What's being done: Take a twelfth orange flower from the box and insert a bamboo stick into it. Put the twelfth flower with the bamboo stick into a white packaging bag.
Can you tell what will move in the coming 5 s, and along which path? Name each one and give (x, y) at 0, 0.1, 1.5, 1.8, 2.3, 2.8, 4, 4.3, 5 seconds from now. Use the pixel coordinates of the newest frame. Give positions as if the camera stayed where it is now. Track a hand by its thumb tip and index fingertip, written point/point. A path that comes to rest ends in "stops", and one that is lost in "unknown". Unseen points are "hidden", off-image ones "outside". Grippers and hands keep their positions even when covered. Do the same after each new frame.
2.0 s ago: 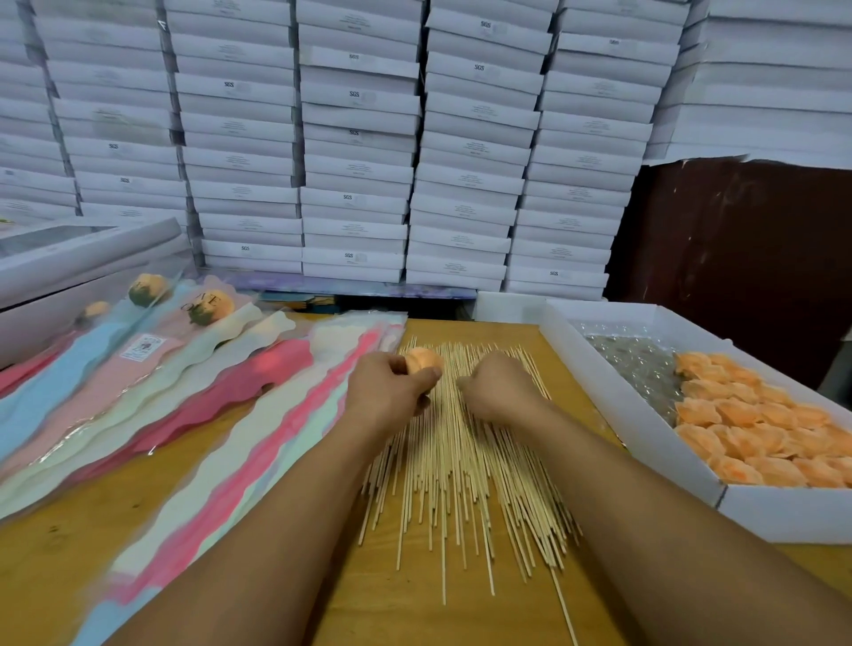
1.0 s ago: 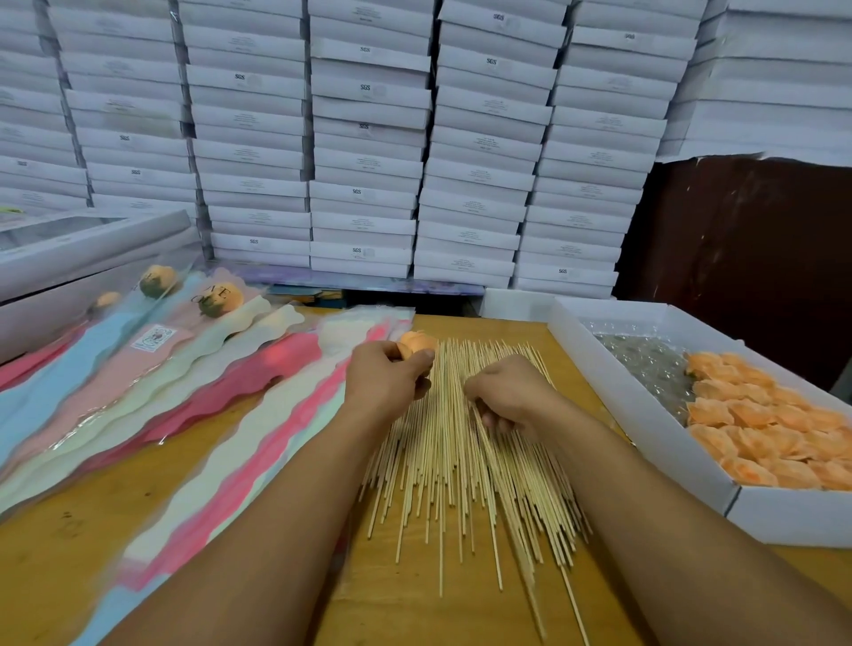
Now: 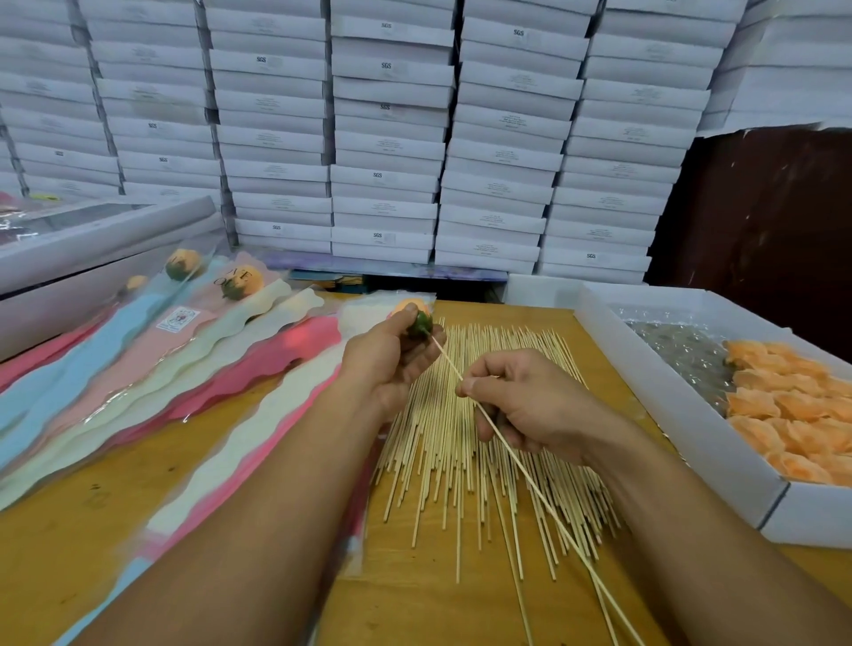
orange flower head: (414, 316) (416, 317) (419, 311) (420, 312) (425, 317) (421, 323) (482, 312) (477, 313) (473, 316)
left hand: (418, 310)/(427, 320) (419, 309)/(427, 320) (427, 307)/(434, 318) (429, 308)/(434, 317) (436, 316)/(441, 327) (431, 316)/(436, 324) (428, 359)/(428, 366) (350, 343)/(341, 352) (344, 355)/(335, 370)
right hand: (462, 381)/(460, 393) (460, 384)/(456, 395) (457, 379)/(457, 390) (458, 377)/(457, 388) (460, 380)/(455, 392) (456, 382)/(449, 400) (494, 361)/(480, 375) (492, 368)/(476, 379) (490, 369)/(475, 383)

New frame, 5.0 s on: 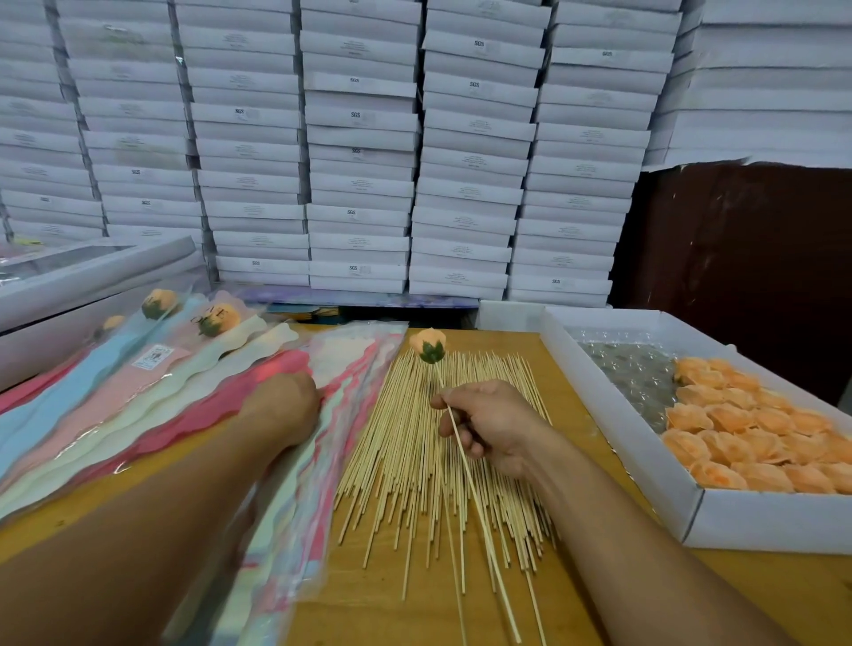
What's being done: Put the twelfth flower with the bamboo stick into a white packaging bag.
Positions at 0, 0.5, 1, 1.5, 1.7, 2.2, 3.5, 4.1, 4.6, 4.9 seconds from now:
orange flower head: (429, 345) (428, 345) (428, 349) (423, 336) (408, 353) (405, 321) (456, 290) (453, 273) (441, 252) (457, 247)
thin bamboo stick: (473, 490) (474, 490) (474, 492) (453, 494) (472, 496) (473, 480) (500, 343) (443, 319) (438, 314) (448, 309)
white wavy packaging bag: (330, 357) (276, 436) (279, 514) (336, 549) (363, 558) (419, 520) (363, 521) (367, 510) stops
left hand: (313, 385)/(304, 401) (296, 383)/(296, 383) (351, 394)/(334, 395) (422, 481)/(422, 479) (462, 505)/(456, 481) (385, 346)/(375, 383) (408, 421)/(418, 412) (418, 425)/(431, 417) (419, 427)/(436, 427) (419, 425)/(433, 434)
right hand: (446, 394)/(432, 408) (444, 394)/(432, 408) (444, 395)/(431, 410) (431, 401)/(422, 414) (430, 411)/(422, 426) (428, 391)/(420, 405) (475, 318)/(457, 322) (448, 306)/(436, 307) (436, 294)/(427, 297) (446, 290)/(438, 294)

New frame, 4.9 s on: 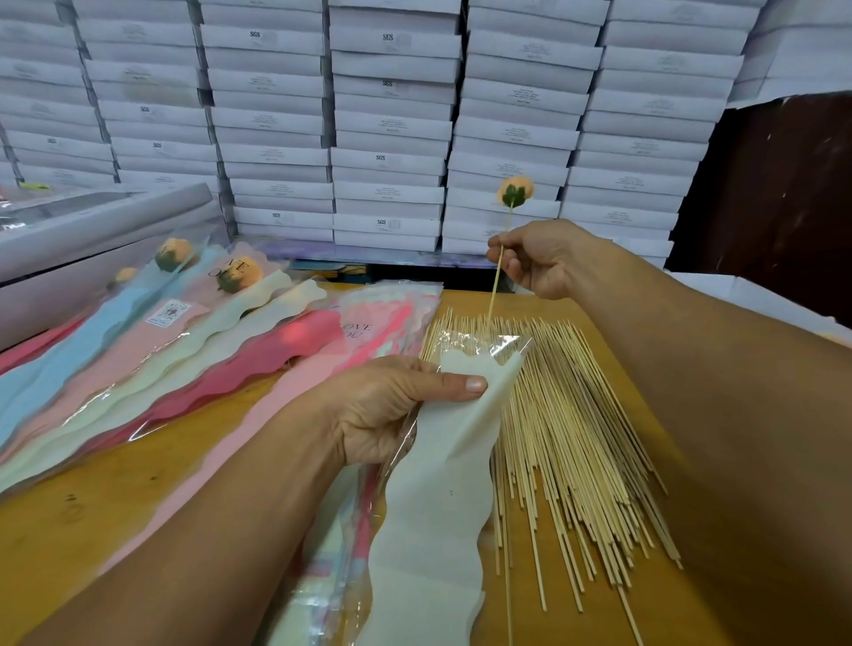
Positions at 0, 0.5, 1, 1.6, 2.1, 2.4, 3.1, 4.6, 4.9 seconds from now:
orange flower head: (515, 190) (509, 185) (478, 181) (554, 156) (522, 169) (488, 180) (471, 194) (470, 261) (474, 265)
thin bamboo stick: (499, 266) (498, 268) (472, 277) (515, 250) (501, 265) (477, 278) (448, 315) (456, 319) (459, 322)
white wavy packaging bag: (434, 506) (432, 509) (432, 510) (430, 515) (431, 511) (432, 510) (414, 510) (425, 504) (422, 502)
left hand: (484, 405)/(496, 413) (479, 397)/(491, 410) (476, 394)/(487, 403) (474, 397)/(481, 409) (473, 394)/(483, 407) (473, 390)/(481, 404) (455, 371)/(469, 367) (455, 353)/(473, 367) (456, 357)/(473, 365)
right hand: (497, 244)/(490, 248) (495, 242)/(487, 247) (463, 262)/(458, 267) (521, 221)/(515, 225) (502, 239)/(494, 242) (472, 256)/(470, 260) (437, 313)/(428, 318) (443, 312)/(452, 327) (453, 298)/(441, 324)

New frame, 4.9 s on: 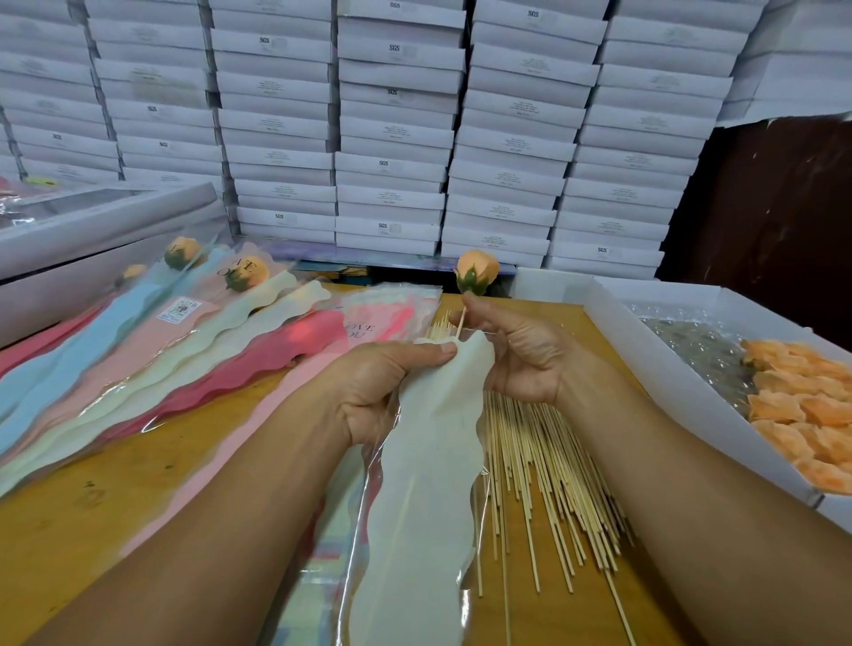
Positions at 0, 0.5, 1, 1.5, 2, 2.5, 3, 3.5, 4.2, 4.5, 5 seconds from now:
orange flower head: (477, 272) (475, 289) (471, 309) (479, 315) (477, 321) (479, 334) (478, 333) (471, 333) (450, 317) (448, 332) (473, 323)
thin bamboo stick: (461, 325) (466, 332) (467, 343) hidden hidden hidden hidden hidden hidden hidden hidden
white wavy packaging bag: (425, 493) (433, 498) (436, 500) (429, 495) (436, 497) (439, 500) (460, 507) (444, 502) (412, 496) (430, 504) (431, 498)
left hand: (459, 357)/(474, 366) (461, 367)/(474, 378) (458, 375)/(464, 379) (454, 322)/(462, 362) (426, 318)/(445, 354) (448, 337)/(459, 365) (466, 375)/(480, 382) (425, 326)/(452, 341) (408, 308)/(448, 322) (416, 316)/(454, 333) (478, 379)/(494, 386)
right hand: (456, 302)/(443, 326) (480, 281)/(463, 293) (473, 301)/(462, 319) (477, 308)/(468, 318) (483, 308)/(472, 322) (479, 317)/(483, 324) (478, 313)/(482, 323) (472, 314)/(474, 326) (463, 328)/(456, 318) (462, 338)/(454, 337) (484, 306)/(481, 330)

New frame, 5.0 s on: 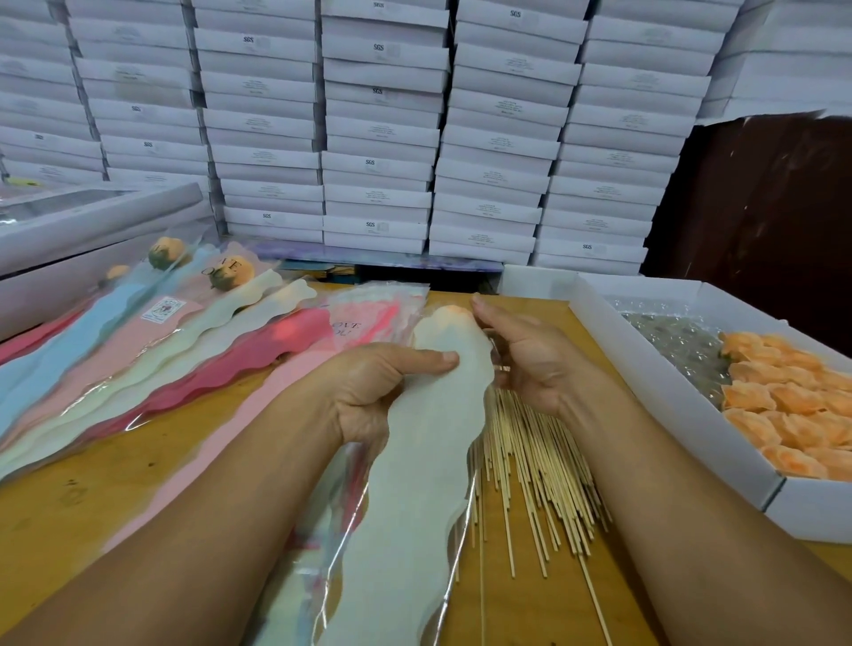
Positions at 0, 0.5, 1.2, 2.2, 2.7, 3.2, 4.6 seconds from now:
orange flower head: (453, 318) (435, 326) (458, 323) (378, 251) (366, 236) (398, 222) (200, 239)
white wavy packaging bag: (413, 490) (414, 498) (365, 516) (369, 457) (336, 441) (354, 418) (63, 384)
left hand: (457, 373)/(473, 379) (453, 338)/(467, 366) (464, 370)/(480, 377) (393, 338)/(397, 337) (382, 322)/(385, 317) (400, 343)/(386, 344) (129, 336)/(104, 338)
right hand: (464, 301)/(462, 325) (446, 315)/(443, 341) (478, 325)/(486, 331) (392, 451)/(397, 481) (338, 450)/(331, 460) (349, 429)/(343, 423) (378, 426)/(366, 427)

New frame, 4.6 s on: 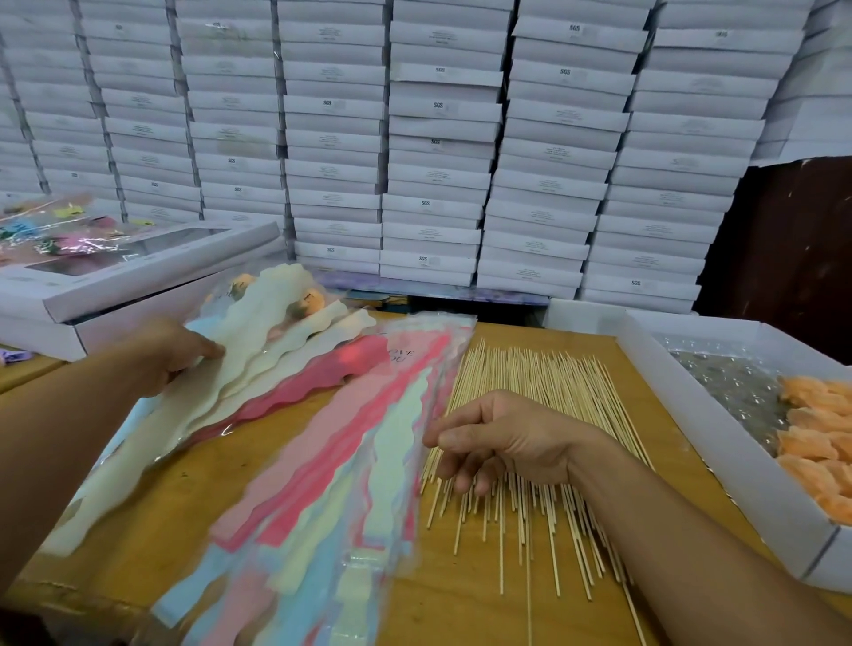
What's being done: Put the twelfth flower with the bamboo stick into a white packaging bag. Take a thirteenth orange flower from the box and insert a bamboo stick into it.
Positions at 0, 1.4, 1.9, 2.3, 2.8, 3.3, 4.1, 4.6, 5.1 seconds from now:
white wavy packaging bag: (189, 393) (270, 346) stops
orange flower head: (804, 444) (804, 444) (804, 444) (804, 444) (804, 444) (784, 445) (758, 372) (597, 373) (539, 368)
left hand: (225, 355)/(205, 356) (378, 320)/(369, 311) (489, 373)/(483, 378) (501, 383)/(495, 387) (506, 383)/(496, 389) (507, 382)/(498, 384) (508, 380)/(504, 388) (579, 409)/(568, 352) (546, 376)/(540, 372)
right hand: (437, 445)/(424, 446) (452, 407)/(444, 420) (520, 355)/(535, 380) (552, 361)/(564, 375) (781, 403)/(774, 405) (776, 439)/(777, 431) (755, 357)/(761, 353) (601, 355)/(597, 365) (550, 341)/(551, 371)

